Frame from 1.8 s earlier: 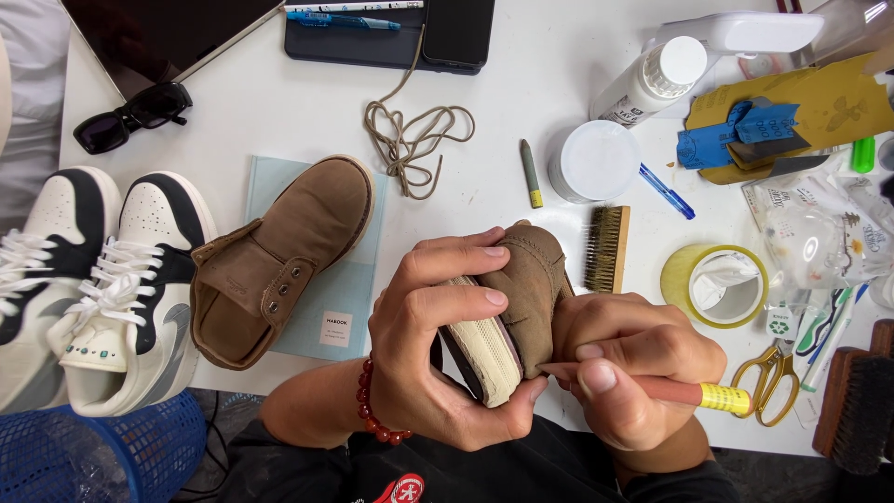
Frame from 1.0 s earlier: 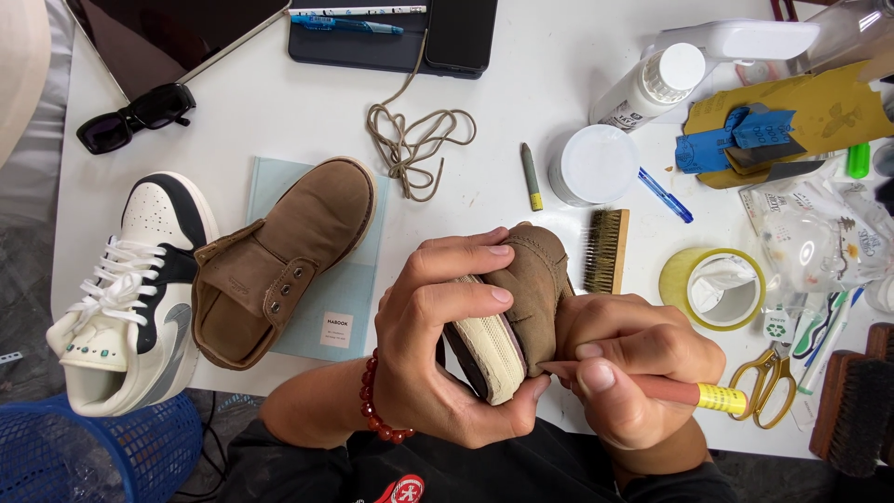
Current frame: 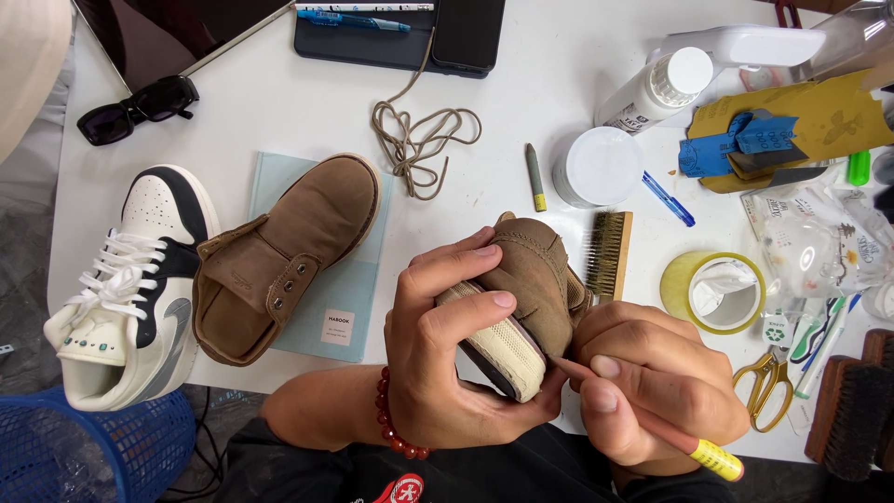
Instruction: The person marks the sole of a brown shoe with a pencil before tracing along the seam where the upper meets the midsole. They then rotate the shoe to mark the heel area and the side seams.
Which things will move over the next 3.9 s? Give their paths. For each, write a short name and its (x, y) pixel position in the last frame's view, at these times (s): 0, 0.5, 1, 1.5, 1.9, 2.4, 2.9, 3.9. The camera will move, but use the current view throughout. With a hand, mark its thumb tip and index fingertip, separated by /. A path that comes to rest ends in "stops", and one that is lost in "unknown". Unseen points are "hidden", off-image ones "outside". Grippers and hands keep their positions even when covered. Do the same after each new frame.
brown suede shoe: (514, 305) (515, 304) (516, 302) (520, 306) (522, 315) (520, 319) (518, 320) (518, 327)
reddish pencil with yellow end: (648, 419) (648, 417) (655, 408) (661, 405) (673, 396) (652, 383) (647, 392) (645, 405)
left hand: (573, 359)/(501, 298) (576, 359)/(504, 298) (570, 360)/(505, 290) (571, 369)/(511, 295) (543, 376)/(507, 288) (541, 379)/(516, 298) (540, 383)/(511, 298) (535, 390)/(513, 308)
right hand: (594, 375)/(620, 363) (593, 374)/(620, 364) (605, 363)/(632, 359) (612, 362)/(632, 357) (631, 376)/(637, 364) (602, 359)/(616, 356) (598, 370)/(611, 360) (594, 388)/(614, 374)

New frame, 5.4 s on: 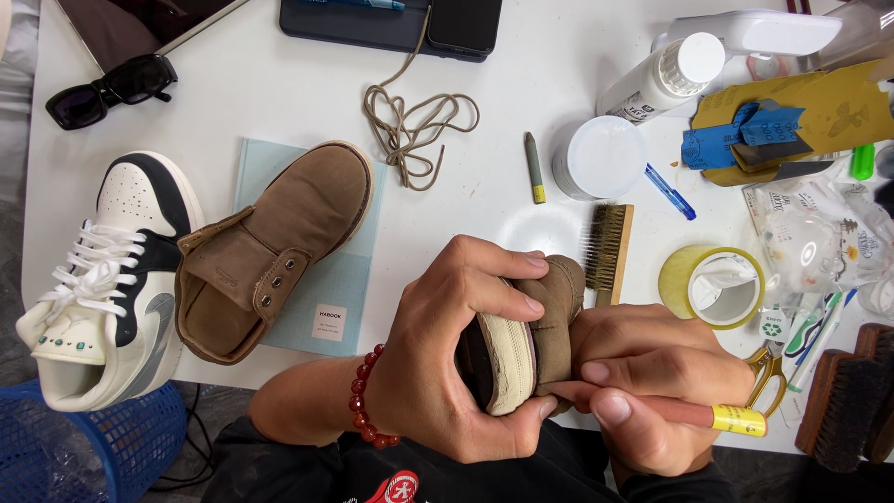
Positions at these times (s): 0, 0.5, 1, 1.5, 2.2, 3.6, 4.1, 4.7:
reddish pencil with yellow end: (654, 407) (657, 409) (663, 407) (660, 411) (659, 410) (659, 427) stops
right hand: (604, 393)/(609, 379) (610, 397)/(614, 381) (612, 396)/(617, 382) (611, 399)/(616, 382) (613, 401)/(617, 385) (609, 418)/(615, 395) stops

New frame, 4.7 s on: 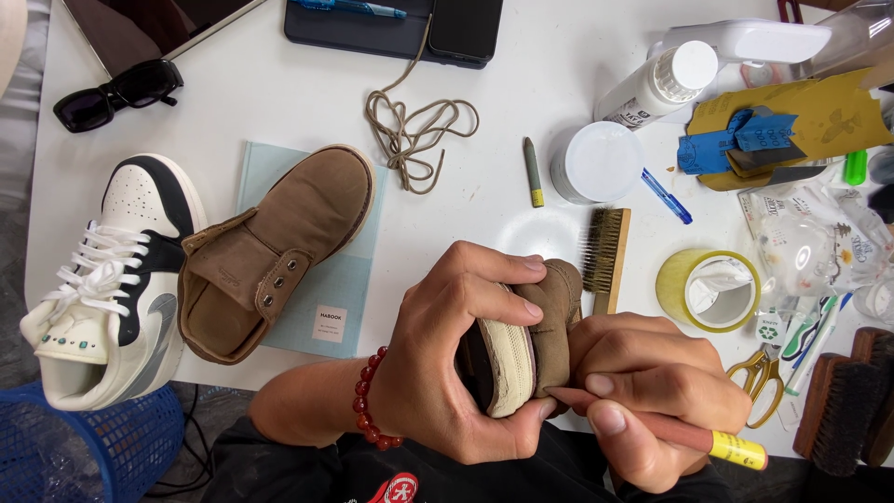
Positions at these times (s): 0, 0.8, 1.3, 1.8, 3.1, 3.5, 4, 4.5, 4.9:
reddish pencil with yellow end: (657, 423) (659, 419) (657, 418) (657, 420) (683, 440) (641, 460) (630, 459) stops
left hand: (544, 398)/(524, 314) (545, 399)/(524, 313) (544, 398)/(525, 314) (543, 397)/(524, 314) (542, 399)/(522, 313) (550, 399)/(523, 326) stops
right hand: (606, 413)/(612, 393) (606, 404)/(613, 385) (609, 404)/(613, 383) (609, 412)/(616, 389) (627, 439)/(632, 406) (591, 420)/(623, 412) (580, 416)/(616, 414) stops

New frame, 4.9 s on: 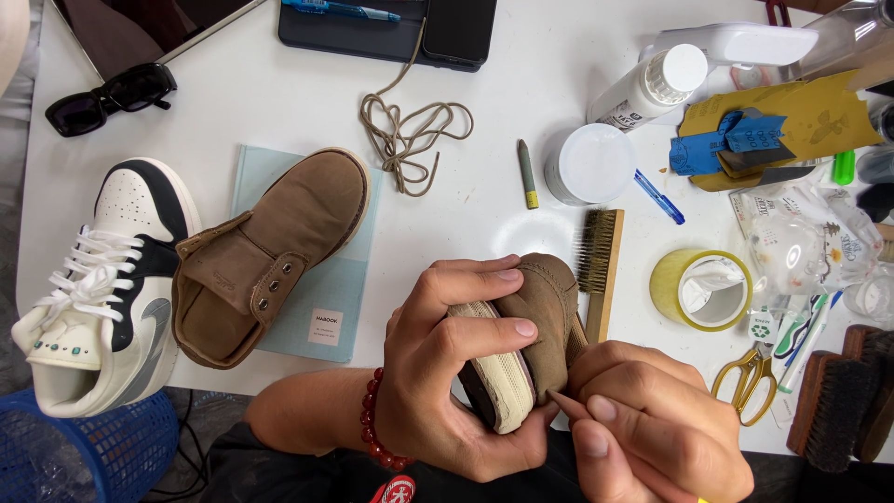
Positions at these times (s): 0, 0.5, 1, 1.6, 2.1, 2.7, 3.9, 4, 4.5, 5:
brown suede shoe: (520, 333) (519, 329) (516, 301) (515, 302) (515, 304) (516, 303) (514, 303) (515, 303) (529, 305) (527, 307)
reddish pencil with yellow end: (629, 453) (649, 462) (620, 448) (619, 449) (617, 450) (612, 452) (610, 452) (610, 453) (716, 426) (697, 420)
left hand: (543, 397)/(517, 330) (546, 390)/(504, 321) (564, 366)/(480, 315) (557, 366)/(478, 323) (559, 368)/(479, 325) (565, 372)/(481, 330) (565, 375)/(478, 329) (565, 375)/(478, 328) (547, 368)/(499, 306) (501, 284)/(501, 267)
right hand: (581, 410)/(613, 410) (597, 422)/(631, 410) (570, 397)/(598, 387) (569, 403)/(594, 395) (568, 405)/(594, 397) (566, 408)/(594, 397) (556, 406)/(583, 401) (555, 404)/(582, 399) (699, 426)/(708, 365) (657, 389)/(644, 344)

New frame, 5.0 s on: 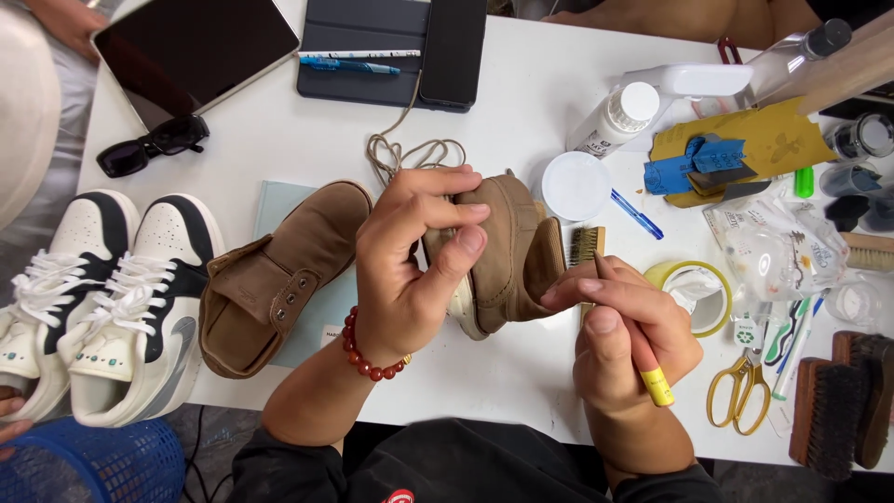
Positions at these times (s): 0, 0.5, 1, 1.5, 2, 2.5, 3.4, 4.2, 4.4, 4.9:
brown suede shoe: (496, 254) (510, 263) (469, 252) (447, 241) (497, 266) (503, 263) (541, 225) (508, 245) (511, 239) (528, 218)
reddish pencil with yellow end: (636, 335) (651, 335) (706, 327) (630, 294) (651, 285) (658, 285) (652, 263) (581, 285) (586, 286) (607, 292)
left hand: (474, 235)/(474, 223) (523, 292)/(504, 209) (411, 175)/(434, 174) (404, 220)/(359, 163) (378, 225)/(390, 215) (386, 256)/(400, 213) (498, 342)/(477, 306) (528, 343)/(472, 285) (525, 346)/(474, 286) (510, 353)/(457, 297)
right hand: (602, 312)/(592, 281) (587, 300)/(607, 272) (656, 289)/(658, 268) (585, 287)/(596, 251) (637, 280)/(645, 244) (652, 263)/(639, 236) (644, 271)/(654, 218) (557, 304)/(572, 240) (556, 307)/(579, 242) (578, 325)/(612, 248)

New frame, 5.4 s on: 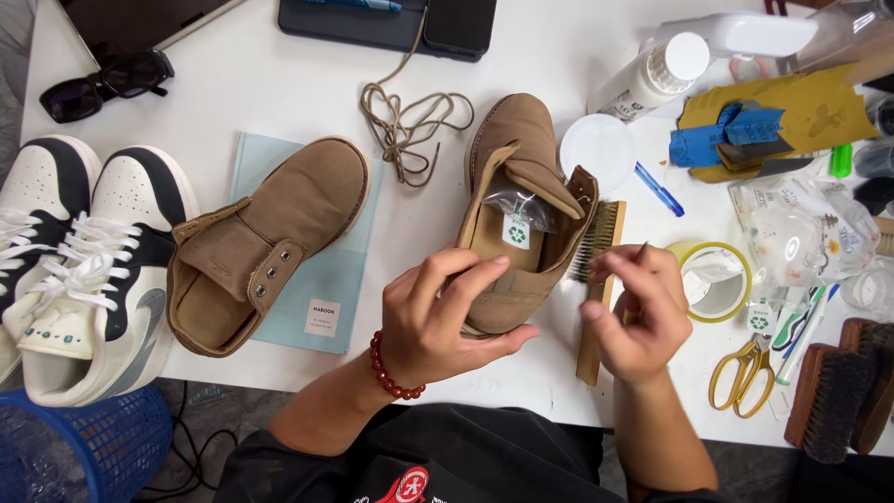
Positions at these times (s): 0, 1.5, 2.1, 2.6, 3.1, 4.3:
brown suede shoe: (520, 212) (529, 281) (530, 263) stops
reddish pencil with yellow end: (627, 293) (737, 379) (676, 390) (664, 384) (652, 387) (650, 388)
left hand: (534, 326)/(497, 260) (553, 343)/(528, 244) (557, 345)/(531, 280) (556, 343)/(528, 284) (554, 346)/(523, 292) (555, 344)/(514, 296)
right hand: (581, 306)/(608, 256) (690, 381)/(676, 349) (634, 363)/(659, 348) (619, 356)/(650, 348) (615, 359)/(645, 351) (609, 358)/(641, 352)

